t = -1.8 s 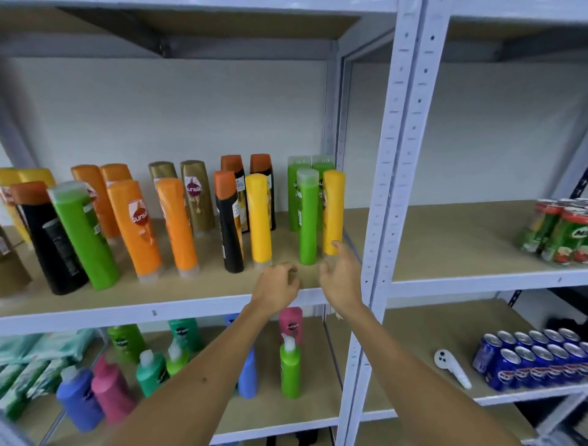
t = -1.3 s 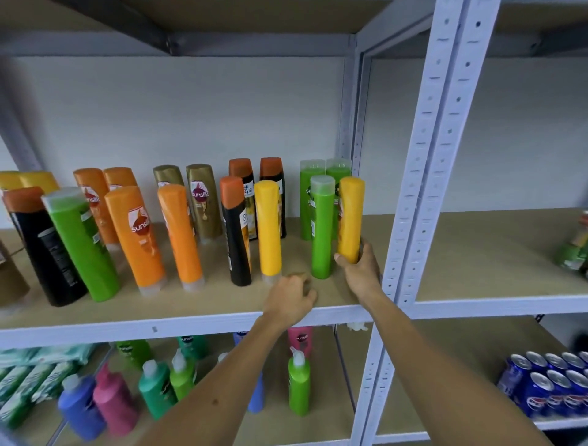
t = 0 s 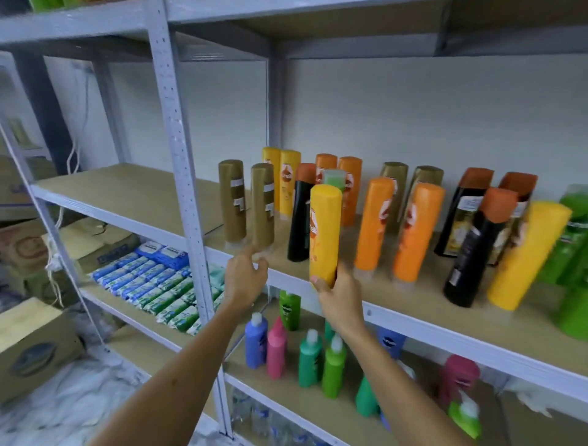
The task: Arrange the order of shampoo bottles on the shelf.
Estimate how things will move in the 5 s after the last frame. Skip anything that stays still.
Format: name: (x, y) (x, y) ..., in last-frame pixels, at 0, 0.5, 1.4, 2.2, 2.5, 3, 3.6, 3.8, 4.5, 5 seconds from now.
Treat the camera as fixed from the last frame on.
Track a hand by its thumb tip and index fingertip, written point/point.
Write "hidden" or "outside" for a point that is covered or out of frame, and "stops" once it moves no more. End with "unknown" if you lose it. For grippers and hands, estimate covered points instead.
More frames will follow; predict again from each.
yellow Sunsilk bottle: (324, 235) (248, 216) (230, 197) (228, 202) stops
gold Sunsilk bottle: (232, 201) (236, 197) (188, 189) (321, 226) (343, 229) (367, 224) (372, 226) stops
orange Sunsilk bottle: (374, 225) (374, 225) (374, 225) (374, 225) (376, 222) (400, 249) (405, 249) (401, 249) (333, 218) (325, 219)
green Sunsilk bottle: (334, 179) (334, 179) (334, 179) (334, 179) (334, 179) (334, 179) (329, 213) (330, 211) (296, 220) (320, 226)
left hand: (261, 258)/(259, 249) (237, 229)/(222, 213) (194, 225)/(189, 222) (316, 270)/(312, 263) (340, 269)/(328, 262) (368, 264)/(355, 258) (341, 250)/(316, 236) (341, 248)/(319, 244) (302, 257)/(291, 260) (324, 268)/(311, 264)
right hand: (313, 275)/(321, 269) (233, 250)/(242, 244) (219, 227)/(231, 226) (358, 263)/(374, 256) (354, 258)/(372, 248) (371, 287)/(396, 268) (376, 286)/(400, 270) (374, 286)/(398, 267) (317, 256)/(333, 247) (364, 297)/(372, 280)

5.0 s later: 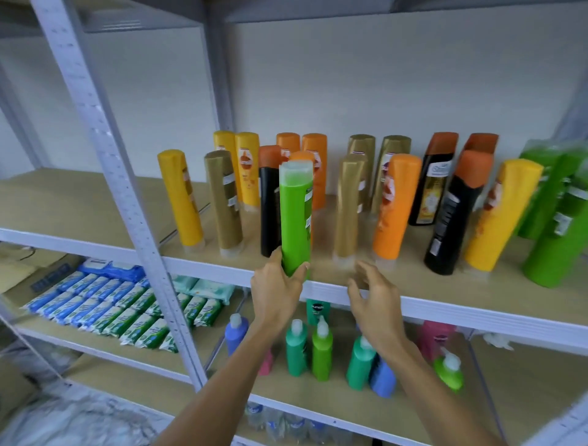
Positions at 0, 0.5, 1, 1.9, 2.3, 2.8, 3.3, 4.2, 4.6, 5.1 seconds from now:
yellow Sunsilk bottle: (502, 216) (502, 216) (502, 216) (502, 216) (502, 216) (502, 212) (505, 231) (254, 219) (235, 209) (225, 196)
gold Sunsilk bottle: (223, 201) (223, 201) (223, 201) (223, 201) (223, 201) (223, 201) (223, 201) (225, 195) (202, 207) (194, 207)
green Sunsilk bottle: (296, 217) (479, 237) outside outside outside stops
left hand: (305, 261)/(290, 259) (486, 291)/(457, 290) outside outside (511, 302)/(509, 289) (464, 290)/(454, 286) (414, 287)/(409, 283) (235, 236)/(222, 230) (212, 251)/(201, 246) (204, 249)/(192, 244)
right hand: (351, 284)/(357, 264) outside outside outside outside/(582, 317) (479, 254)/(501, 236) (465, 274)/(471, 279) (244, 260)/(253, 254) (227, 248)/(236, 247) (219, 233)/(231, 233)

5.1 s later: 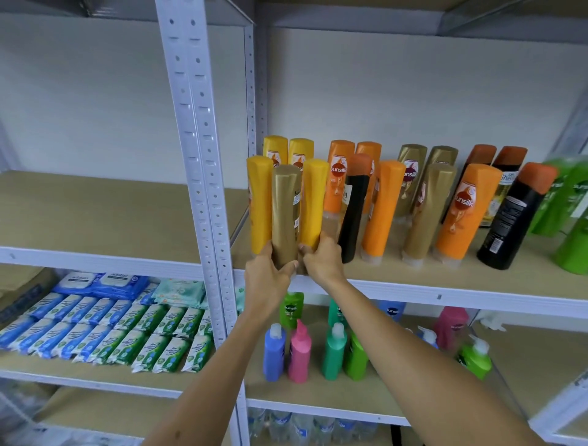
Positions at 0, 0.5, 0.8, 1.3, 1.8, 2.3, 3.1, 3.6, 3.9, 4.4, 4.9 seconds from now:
gold Sunsilk bottle: (286, 216) (298, 220) (360, 223) (441, 225) (475, 219) (471, 216) stops
orange Sunsilk bottle: (468, 212) (468, 212) (468, 212) (466, 208) (518, 230) (514, 233) (416, 226) (344, 206) (342, 208) (338, 215) (338, 215)
black Shayla bottle with orange cap: (354, 208) (354, 208) (354, 208) (354, 208) (354, 208) (354, 208) (354, 205) (309, 219) (319, 220) (417, 228) (508, 227)
left hand: (297, 260)/(281, 254) (306, 264)/(290, 258) (365, 269)/(348, 261) (450, 271)/(429, 258) (483, 260)/(465, 253) (448, 267)/(443, 257) (368, 246)/(346, 233) (326, 261)/(303, 246) (332, 264)/(311, 252) (423, 274)/(404, 256) (513, 270)/(486, 247)
right hand: (301, 242)/(310, 241) (343, 271)/(343, 256) (443, 269)/(448, 258) (446, 245)/(465, 225) (499, 271)/(513, 250) (498, 273)/(511, 253) (406, 269)/(417, 249) (334, 244)/(354, 229) (333, 252)/(345, 245) (484, 261)/(495, 254) (497, 256)/(505, 244)

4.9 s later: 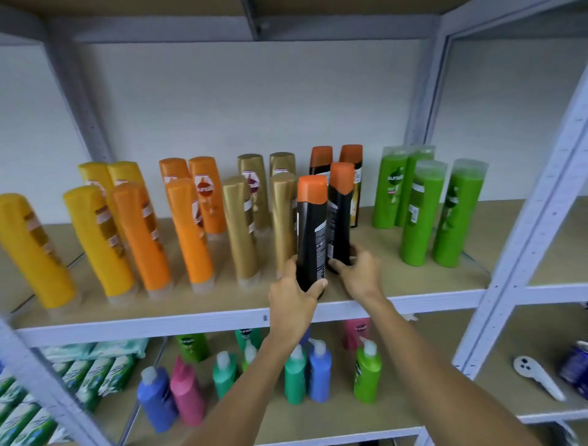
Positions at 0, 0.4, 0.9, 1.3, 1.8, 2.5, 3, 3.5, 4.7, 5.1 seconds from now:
black Shayla bottle with orange cap: (311, 234) (330, 214) (335, 214) stops
black Shayla bottle with orange cap: (340, 217) (363, 214) stops
left hand: (324, 277)/(302, 256) (347, 256)/(327, 250) (345, 262)/(328, 251) (350, 269)/(323, 259) (410, 267)/(398, 260) (447, 244)/(408, 228) (435, 248)/(410, 224) (408, 244)/(396, 225) (421, 246)/(406, 232) (378, 263)/(385, 259)
right hand: (329, 261)/(341, 246) (355, 256)/(365, 251) (356, 256)/(368, 248) (369, 271)/(379, 255) (442, 264)/(453, 248) (443, 242)/(460, 226) (452, 246)/(465, 222) (446, 239)/(468, 222) (443, 243)/(464, 224) (431, 276)/(439, 248)

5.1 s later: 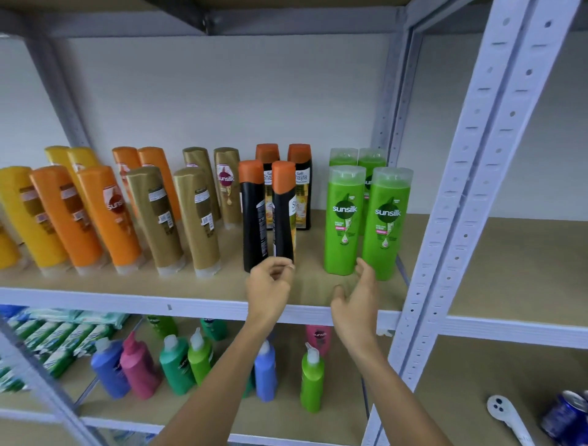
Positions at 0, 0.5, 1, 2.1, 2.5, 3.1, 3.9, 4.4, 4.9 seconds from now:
left hand: (289, 268)/(294, 265) (260, 250)/(232, 232) (272, 255)/(255, 227) (264, 251)/(252, 231) (263, 252)/(251, 231) (257, 262)/(239, 238) (147, 273)/(148, 264) (164, 258)/(159, 229) (173, 254)/(166, 226)
right hand: (340, 289)/(357, 260) (278, 260)/(303, 224) (266, 265)/(286, 236) (283, 259)/(296, 240) (285, 259)/(296, 240) (295, 267)/(311, 244) (220, 282)/(226, 263) (187, 251)/(212, 239) (192, 252)/(215, 237)

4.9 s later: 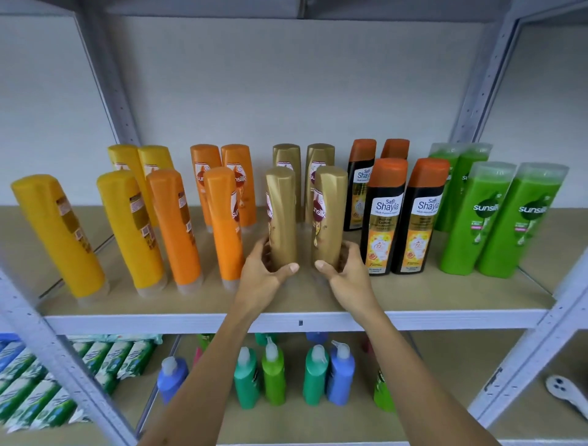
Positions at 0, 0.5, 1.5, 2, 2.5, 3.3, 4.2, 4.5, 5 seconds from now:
orange Sunsilk bottle: (175, 228) (175, 228) (175, 228) (175, 228) (175, 228) (176, 226) (195, 225) (203, 226) (203, 226)
left hand: (298, 265)/(276, 233) (292, 267)/(276, 241) (295, 267)/(280, 244) (298, 265)/(278, 247) (278, 276)/(266, 260) (182, 276)/(162, 250) (200, 265)/(180, 245) (214, 266)/(187, 243) (217, 266)/(192, 242)
right hand: (316, 261)/(333, 242) (327, 266)/(337, 242) (319, 263)/(335, 246) (320, 266)/(336, 247) (330, 268)/(351, 252) (211, 257)/(236, 240) (215, 257)/(241, 239) (221, 255)/(245, 231) (209, 263)/(246, 231)

